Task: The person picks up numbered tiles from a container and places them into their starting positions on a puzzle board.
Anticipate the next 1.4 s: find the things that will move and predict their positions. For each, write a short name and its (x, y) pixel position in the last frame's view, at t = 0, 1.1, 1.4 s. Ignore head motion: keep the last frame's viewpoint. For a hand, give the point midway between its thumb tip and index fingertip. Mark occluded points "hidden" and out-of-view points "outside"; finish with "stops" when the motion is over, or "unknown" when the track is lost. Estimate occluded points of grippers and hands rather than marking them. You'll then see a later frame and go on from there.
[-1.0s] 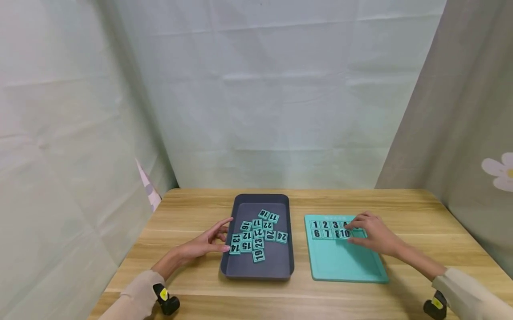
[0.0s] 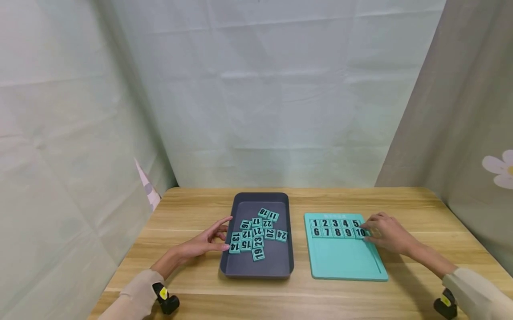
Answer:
right hand: (354, 236) (322, 219) (285, 213)

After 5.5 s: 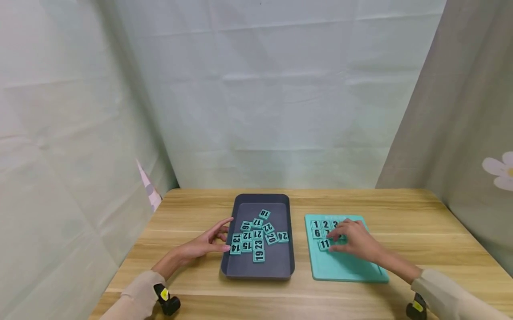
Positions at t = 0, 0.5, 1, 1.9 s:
right hand: (319, 246) (315, 247) (314, 249) (290, 226)

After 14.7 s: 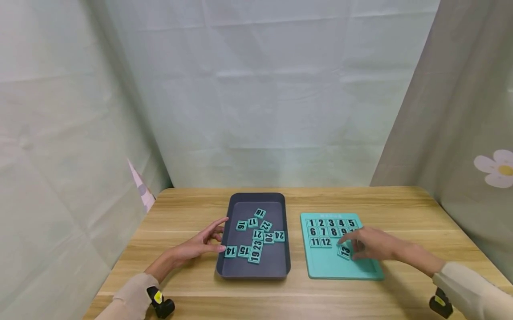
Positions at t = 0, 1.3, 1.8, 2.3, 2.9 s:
teal number 13 tile: (345, 252) (337, 242) stops
right hand: (337, 254) (334, 245) (331, 245) (330, 246) (286, 233)

